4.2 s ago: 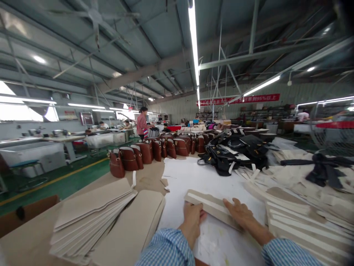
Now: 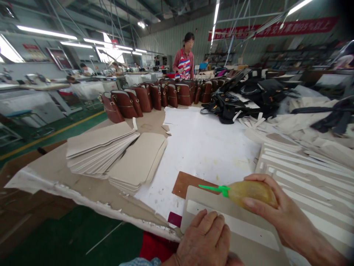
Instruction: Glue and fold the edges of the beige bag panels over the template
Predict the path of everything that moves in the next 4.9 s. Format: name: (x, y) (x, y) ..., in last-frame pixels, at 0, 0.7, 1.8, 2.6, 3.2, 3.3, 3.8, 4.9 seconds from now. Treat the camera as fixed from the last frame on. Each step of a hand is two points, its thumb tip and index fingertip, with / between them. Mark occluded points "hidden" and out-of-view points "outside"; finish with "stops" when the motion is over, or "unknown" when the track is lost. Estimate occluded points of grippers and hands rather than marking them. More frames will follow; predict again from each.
glue bottle with green nozzle: (264, 205) (229, 190) (219, 182) (222, 182) (215, 179) (215, 179) (226, 181) (254, 188)
left hand: (244, 258)/(229, 229) (247, 261)/(224, 221) (245, 257)/(224, 222) (243, 256)/(225, 221) (243, 255)/(225, 221) (243, 255)/(225, 221) (241, 251)/(225, 221) (241, 252)/(226, 222)

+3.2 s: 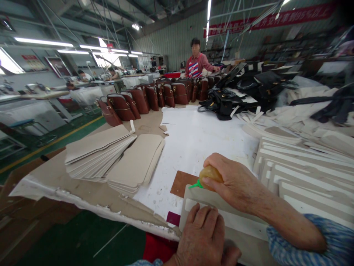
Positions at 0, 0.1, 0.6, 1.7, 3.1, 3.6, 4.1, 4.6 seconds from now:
glue bottle with green nozzle: (210, 177) (210, 177) (222, 178) (251, 184) (331, 210) (311, 205) (313, 206) (309, 205)
left hand: (242, 251)/(224, 219) (241, 251)/(224, 218) (239, 248)/(224, 218) (240, 249)/(225, 219) (232, 243)/(223, 218) stops
right hand: (208, 178)/(207, 174) (208, 177)/(207, 173) (219, 178)/(219, 175) (243, 182)/(248, 183) (312, 198)/(317, 199) (297, 197)/(300, 197) (298, 197)/(301, 197) (292, 196)/(296, 194)

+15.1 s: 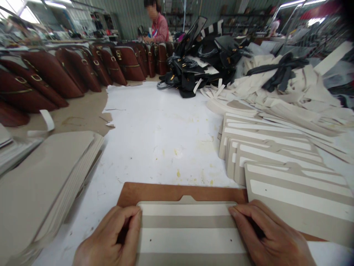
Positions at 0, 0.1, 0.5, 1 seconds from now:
beige bag panel with tab: (187, 238) (190, 239) (194, 256) (188, 240)
white reinforcement strip: (186, 210) (188, 210) (192, 217) (187, 208)
right hand: (236, 215)/(235, 219) (236, 215)/(235, 220) (246, 227)/(239, 216) (199, 227)/(190, 220)

